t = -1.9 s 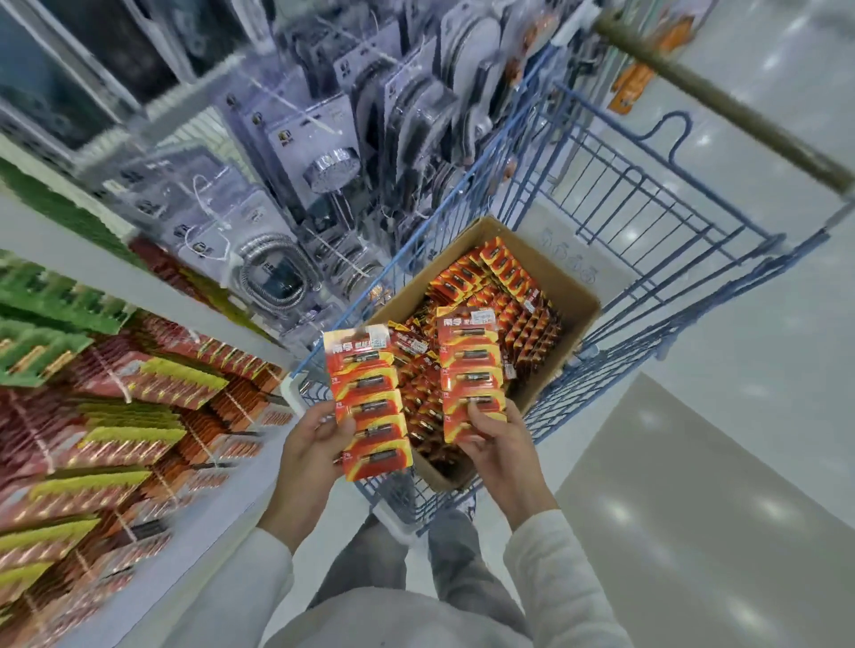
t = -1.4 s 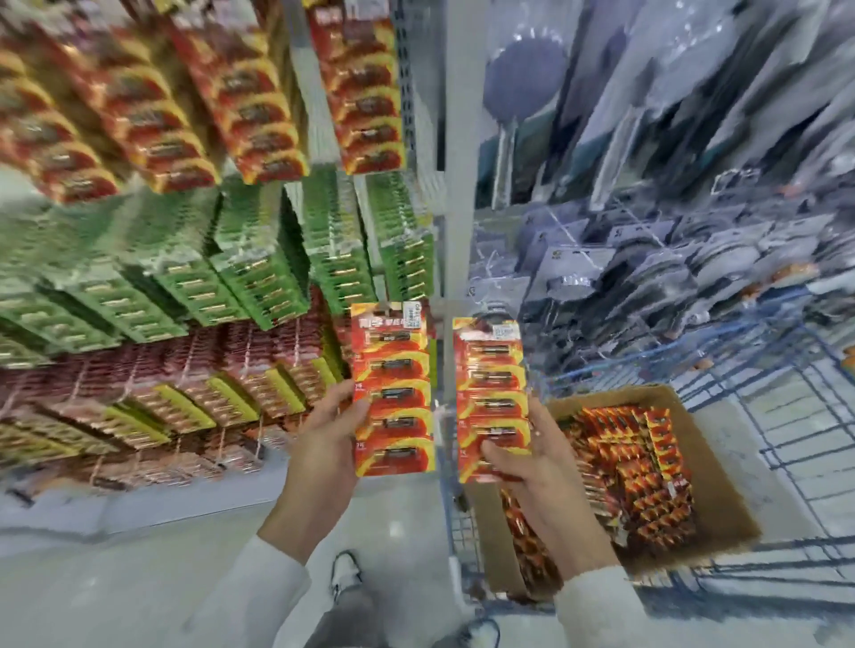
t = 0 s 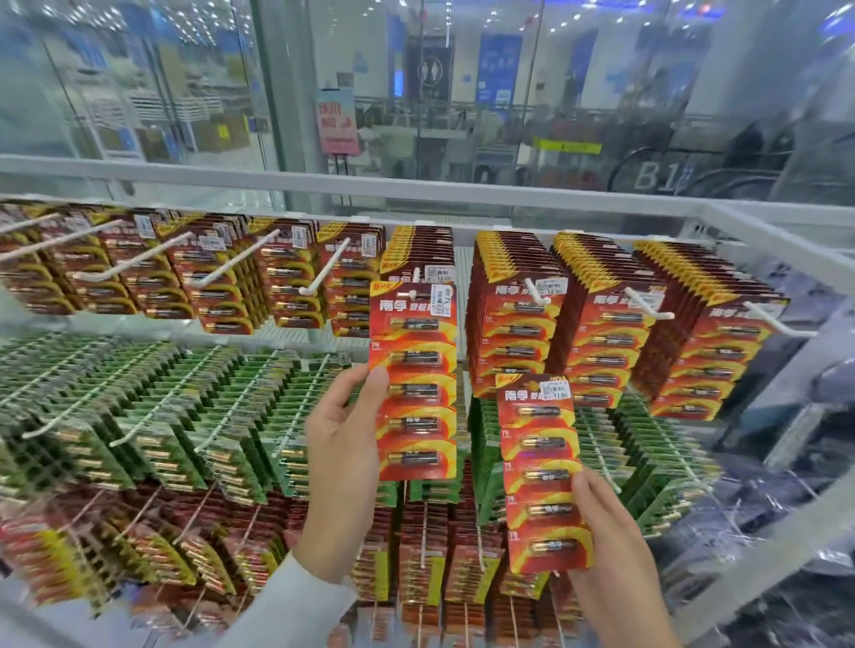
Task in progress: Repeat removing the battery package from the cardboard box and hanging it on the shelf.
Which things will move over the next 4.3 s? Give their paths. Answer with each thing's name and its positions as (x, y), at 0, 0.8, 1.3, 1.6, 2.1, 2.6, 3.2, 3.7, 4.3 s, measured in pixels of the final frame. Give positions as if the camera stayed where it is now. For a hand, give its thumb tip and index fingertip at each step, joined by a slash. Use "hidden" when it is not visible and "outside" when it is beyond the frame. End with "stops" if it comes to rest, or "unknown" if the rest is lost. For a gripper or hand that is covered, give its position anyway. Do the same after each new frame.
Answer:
red and yellow battery pack: (413, 381) (407, 339) (407, 337) (406, 334) (406, 326) stops
red and yellow battery pack: (542, 473) (788, 422) (742, 396) (725, 379) (721, 369) stops
left hand: (381, 371)/(395, 370) (391, 337)/(398, 331) (388, 337)/(396, 332) (383, 348)/(387, 343) unknown
right hand: (577, 466)/(555, 455) (846, 443)/(815, 427) (790, 410)/(759, 401) (759, 398)/(732, 399) (735, 524)/(734, 516) outside outside outside outside

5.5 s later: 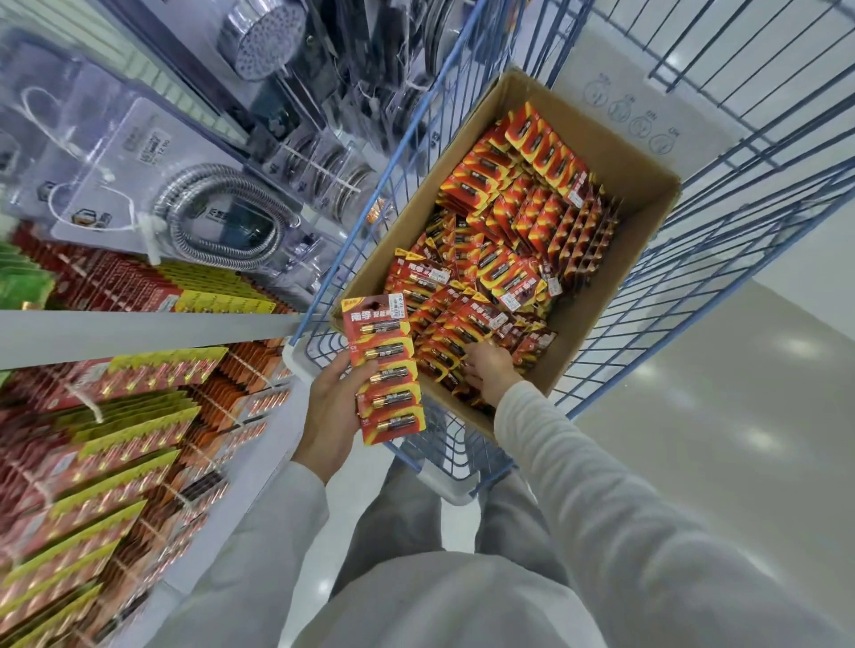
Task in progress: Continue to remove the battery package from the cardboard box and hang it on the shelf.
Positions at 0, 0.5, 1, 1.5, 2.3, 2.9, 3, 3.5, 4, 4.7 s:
red and yellow battery pack: (383, 369) (371, 379) (365, 381) (312, 390) hidden hidden hidden hidden hidden hidden
red and yellow battery pack: (461, 334) (451, 332) (449, 334) (522, 266) outside hidden hidden hidden hidden hidden
left hand: (372, 355)/(372, 341) (362, 368)/(362, 356) (357, 368)/(358, 358) (291, 369)/(304, 329) unknown
right hand: (465, 349)/(467, 350) (465, 332)/(500, 308) (448, 316)/(476, 307) (535, 226)/(503, 221) unknown

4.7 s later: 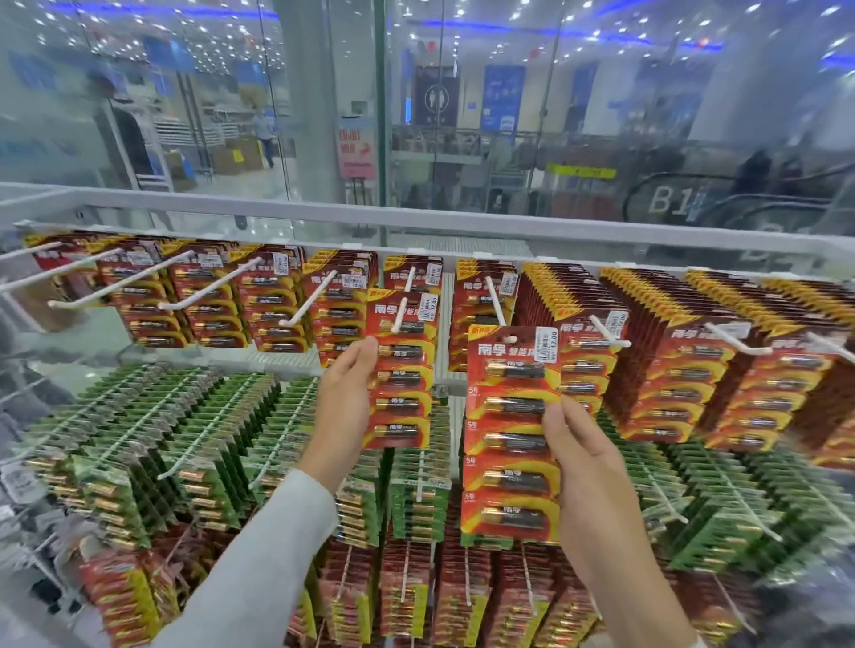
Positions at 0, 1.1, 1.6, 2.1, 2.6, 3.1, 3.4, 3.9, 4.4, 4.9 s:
red and yellow battery pack: (399, 369) (410, 315) (414, 307) stops
red and yellow battery pack: (512, 433) (479, 329) stops
left hand: (369, 340)/(392, 343) (380, 334)/(387, 328) (401, 453)/(410, 434) outside outside outside outside outside outside outside
right hand: (566, 399)/(537, 378) (503, 349)/(502, 344) (555, 498)/(561, 471) outside outside outside outside outside outside outside

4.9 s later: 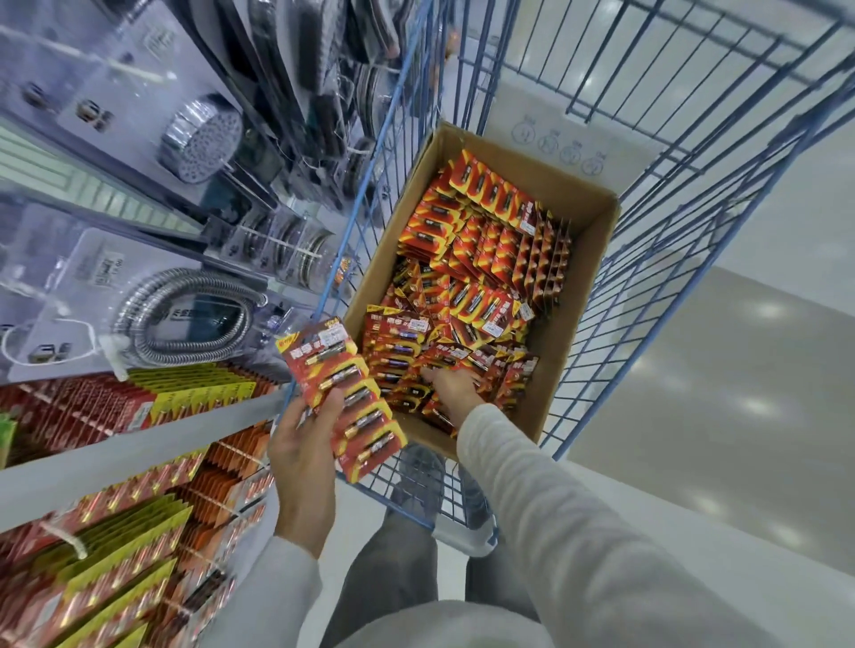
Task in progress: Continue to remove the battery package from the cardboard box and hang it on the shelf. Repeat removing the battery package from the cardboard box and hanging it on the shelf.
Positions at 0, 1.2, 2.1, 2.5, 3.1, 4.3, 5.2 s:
red and yellow battery pack: (342, 398) (314, 477) outside hidden hidden hidden hidden
red and yellow battery pack: (445, 374) (481, 412) outside outside hidden hidden hidden
left hand: (335, 390)/(330, 377) (280, 497)/(281, 466) unknown
right hand: (418, 368)/(446, 376) (491, 391)/(485, 367) unknown

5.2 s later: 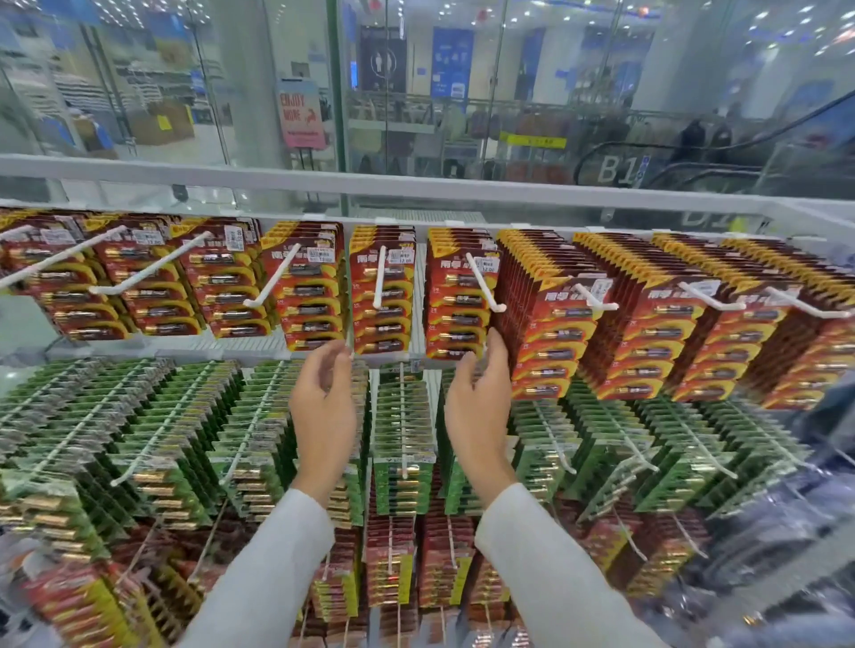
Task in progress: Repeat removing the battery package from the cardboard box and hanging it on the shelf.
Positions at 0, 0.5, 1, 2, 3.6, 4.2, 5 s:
right hand: (473, 351)/(489, 324) (681, 599)/(678, 570) outside outside outside outside outside

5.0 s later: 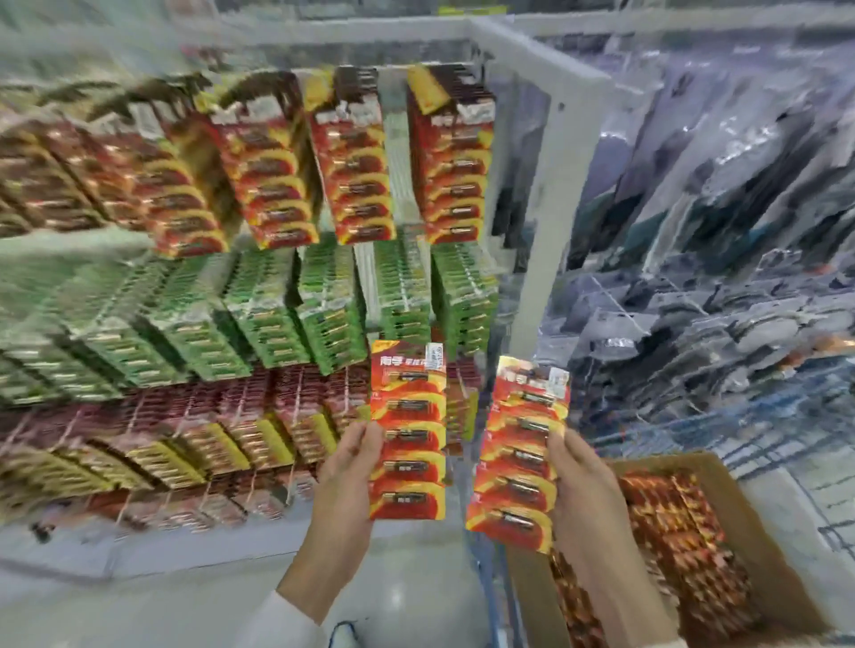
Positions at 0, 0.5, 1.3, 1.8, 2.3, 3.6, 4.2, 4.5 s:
red and yellow battery pack: (407, 430) (198, 385) (125, 217) (153, 195) (156, 195) hidden hidden hidden
red and yellow battery pack: (518, 453) (353, 385) (320, 348) (371, 209) (373, 198) (359, 177) hidden hidden
left hand: (380, 428)/(394, 421) (159, 368)/(184, 367) (81, 198)/(120, 201) (116, 183)/(148, 183) (120, 191)/(147, 190) (403, 444)/(413, 444) (630, 496)/(629, 500) (691, 487)/(684, 491)
right hand: (548, 438)/(522, 432) (348, 350)/(343, 353) (309, 304)/(306, 311) (367, 167)/(346, 168) (374, 161)/(357, 170) (565, 523)/(554, 522) outside (721, 619)/(702, 614)

